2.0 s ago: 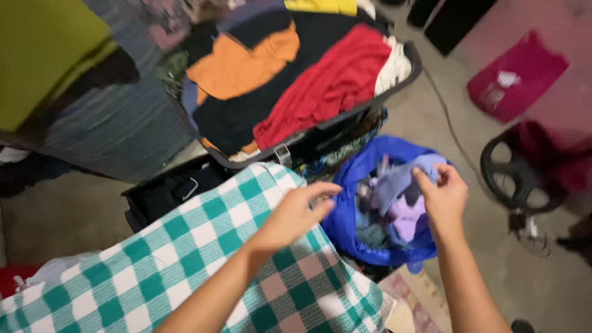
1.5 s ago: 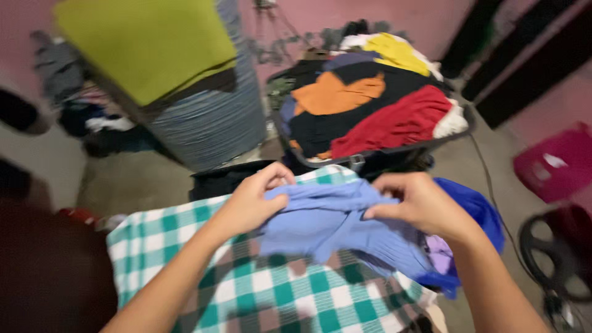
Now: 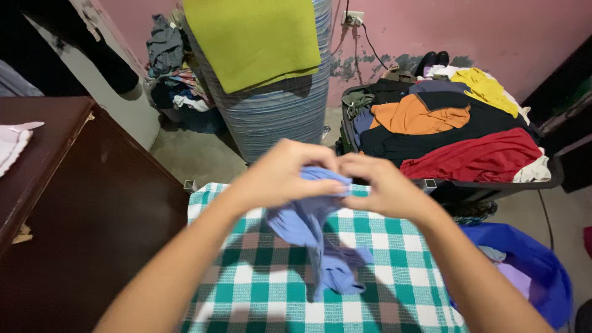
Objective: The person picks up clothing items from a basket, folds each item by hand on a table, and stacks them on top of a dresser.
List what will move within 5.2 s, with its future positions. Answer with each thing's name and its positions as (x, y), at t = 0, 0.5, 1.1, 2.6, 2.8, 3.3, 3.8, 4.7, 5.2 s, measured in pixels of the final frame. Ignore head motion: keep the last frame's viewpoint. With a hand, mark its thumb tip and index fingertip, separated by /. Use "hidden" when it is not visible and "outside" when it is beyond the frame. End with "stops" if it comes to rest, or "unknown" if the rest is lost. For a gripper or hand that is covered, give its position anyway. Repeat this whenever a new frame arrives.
periwinkle ribbed tank top: (313, 222) (317, 153) (312, 251) (323, 195) (326, 163) (323, 155) (329, 136) (321, 250) (367, 217)
left hand: (336, 192)/(333, 179) (243, 94)/(230, 84) (234, 314)/(247, 302) (253, 163)/(264, 164) (262, 143)/(266, 127) (263, 132)/(267, 126) (251, 115)/(252, 107) (290, 269)/(288, 269) (314, 228)/(315, 216)
right hand: (341, 203)/(335, 182) (421, 105)/(422, 79) (423, 297)/(397, 271) (392, 163)/(379, 162) (392, 133)/(384, 128) (411, 119)/(401, 115) (423, 97)/(429, 88) (344, 276)/(336, 244) (380, 183)/(374, 184)

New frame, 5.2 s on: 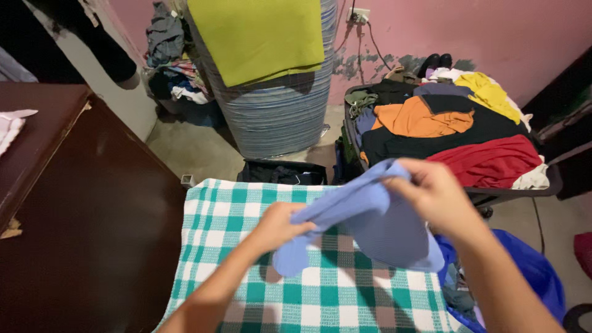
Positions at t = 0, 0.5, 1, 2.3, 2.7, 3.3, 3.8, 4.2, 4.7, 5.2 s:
periwinkle ribbed tank top: (370, 217) (336, 173) (308, 241) (305, 234) (315, 240) (306, 233) (317, 217) (311, 231) (302, 225) (305, 224)
left hand: (315, 226)/(316, 214) (260, 209)/(278, 193) (274, 256)/(275, 246) (263, 218)/(262, 216) (256, 217)/(262, 221) (282, 223)/(283, 215) (287, 249)/(288, 233) (285, 255)/(287, 243) (284, 228)/(274, 231) (292, 230)/(281, 220)
right hand: (386, 184)/(379, 185) (415, 187)/(405, 179) (370, 242)/(363, 246) (343, 223)/(347, 225) (357, 266)/(361, 243) (310, 214)/(312, 220) (328, 243)/(331, 228) (330, 250)/(325, 242) (316, 222)/(326, 230) (321, 210)/(327, 210)

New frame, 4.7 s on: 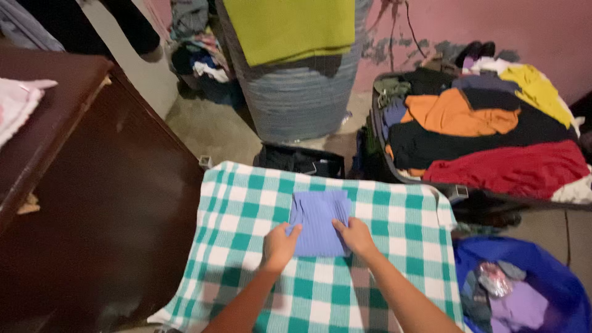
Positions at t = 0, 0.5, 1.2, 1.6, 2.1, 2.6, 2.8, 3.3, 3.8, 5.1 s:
periwinkle ribbed tank top: (319, 223) (323, 224) (318, 229) (303, 217) (311, 212) outside outside outside outside hidden
left hand: (300, 225)/(290, 226) (310, 229)/(298, 218) (316, 223)/(315, 214) (304, 251)/(321, 233) (286, 207)/(275, 207) unknown
right hand: (335, 220)/(344, 229) (342, 211)/(348, 211) (327, 213)/(329, 210) (341, 202)/(323, 206) (321, 204)/(319, 203) outside outside outside outside (567, 275)/(558, 263)

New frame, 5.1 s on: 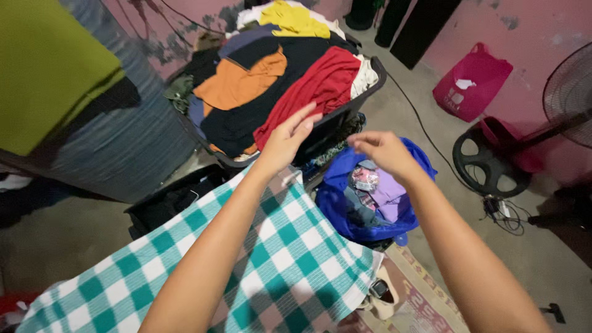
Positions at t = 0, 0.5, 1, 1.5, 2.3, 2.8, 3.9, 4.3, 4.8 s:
blue top with white button: (354, 201) (354, 201) (358, 188) (286, 144) (26, 267) outside (100, 277) (103, 266) (81, 298)
left hand: (312, 122)/(315, 103) (317, 150)/(322, 141) (312, 156)/(319, 149) (308, 153)/(301, 130) outside (33, 220)/(60, 218) (71, 242)/(88, 235) (108, 219)/(154, 210) (60, 253)/(95, 238)
right hand: (357, 146)/(351, 141) (353, 220)/(356, 216) (369, 188)/(368, 188) (324, 122)/(314, 121) (169, 128)/(170, 142) (84, 259)/(83, 222) (172, 149)/(169, 131) (147, 219)/(135, 213) (136, 199)/(141, 218)

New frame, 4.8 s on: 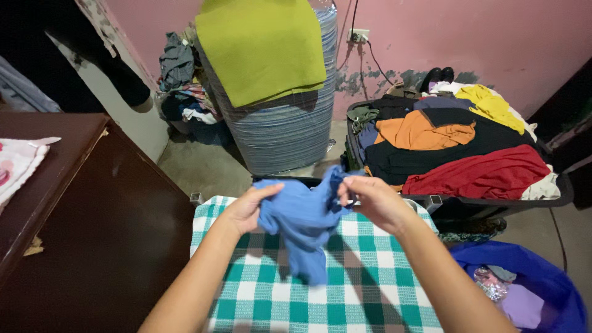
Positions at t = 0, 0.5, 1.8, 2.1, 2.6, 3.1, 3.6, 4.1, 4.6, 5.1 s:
blue top with white button: (307, 217) (327, 217) (323, 176) (322, 189) (313, 238) (314, 231) stops
left hand: (281, 181)/(296, 185) (320, 202)/(320, 182) (273, 165)/(287, 167) (266, 150)/(280, 145) (284, 269)/(282, 271) (310, 255)/(309, 247) (317, 247)/(314, 245) (310, 225)/(315, 222) (312, 222)/(318, 218) (320, 218)/(317, 214)
right hand: (351, 178)/(341, 191) (337, 177)/(324, 164) (388, 137)/(376, 133) (376, 142)/(367, 132) (345, 261)/(344, 254) (327, 251)/(327, 247) (326, 239)/(325, 239) (324, 218)/(324, 217) stops

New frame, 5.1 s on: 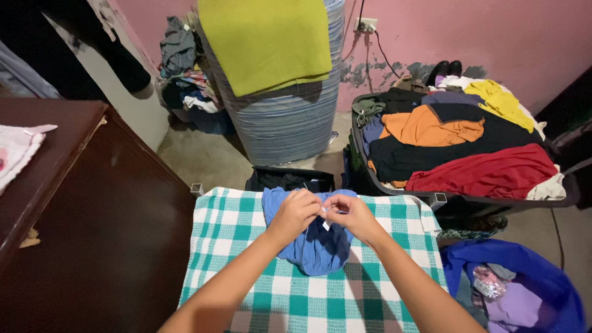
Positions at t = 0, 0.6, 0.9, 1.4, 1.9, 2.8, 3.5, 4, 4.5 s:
blue top with white button: (311, 231) (309, 233) (309, 234) (310, 233) (311, 232) (311, 233) (312, 229) (319, 207) (308, 220)
left hand: (320, 217)/(317, 212) (318, 212)/(319, 205) (317, 213)/(316, 211) (319, 211)/(317, 209) (319, 209)/(317, 206) (320, 211)/(319, 207) (313, 216)/(314, 208) (273, 202)/(279, 206) (282, 241)/(284, 248)
right hand: (323, 215)/(325, 212) (323, 214)/(323, 209) (321, 217)/(323, 214) (325, 215)/(325, 209) (325, 213)/(326, 209) (325, 215)/(327, 213) (329, 217)/(332, 208) (370, 190)/(371, 189) (361, 260)/(343, 252)

